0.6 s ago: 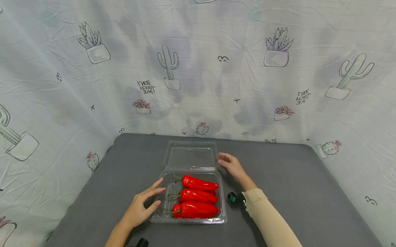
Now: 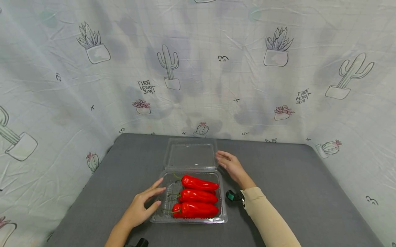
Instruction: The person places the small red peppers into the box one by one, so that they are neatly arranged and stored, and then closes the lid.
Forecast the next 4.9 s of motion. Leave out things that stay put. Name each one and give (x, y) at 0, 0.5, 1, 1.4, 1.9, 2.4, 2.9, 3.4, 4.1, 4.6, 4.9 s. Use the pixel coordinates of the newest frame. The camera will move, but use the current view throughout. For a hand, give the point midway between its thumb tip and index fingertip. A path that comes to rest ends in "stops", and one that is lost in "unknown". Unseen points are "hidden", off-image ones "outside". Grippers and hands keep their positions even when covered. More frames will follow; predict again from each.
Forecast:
clear plastic box with hinged lid: (190, 183) (190, 181) (190, 179) (190, 179) (190, 181) (191, 183) (190, 187) (190, 191) (188, 196) stops
left hand: (160, 197) (160, 197) (161, 197) (161, 197) (161, 196) (161, 195) (162, 193) (162, 194) (154, 190) stops
right hand: (217, 156) (218, 153) (219, 153) (221, 157) (222, 161) (224, 167) (227, 171) (225, 177) (222, 190) (222, 195) (220, 199)

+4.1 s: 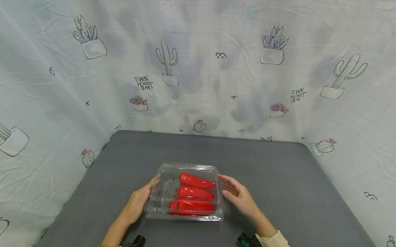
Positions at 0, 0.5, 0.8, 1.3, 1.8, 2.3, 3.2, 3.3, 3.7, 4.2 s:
left hand: (151, 186) (153, 187) (152, 187) (155, 196) (158, 199) (155, 198) (154, 214) stops
right hand: (219, 185) (220, 190) (218, 194) (216, 196) (216, 198) (221, 195) (219, 212) (219, 214) stops

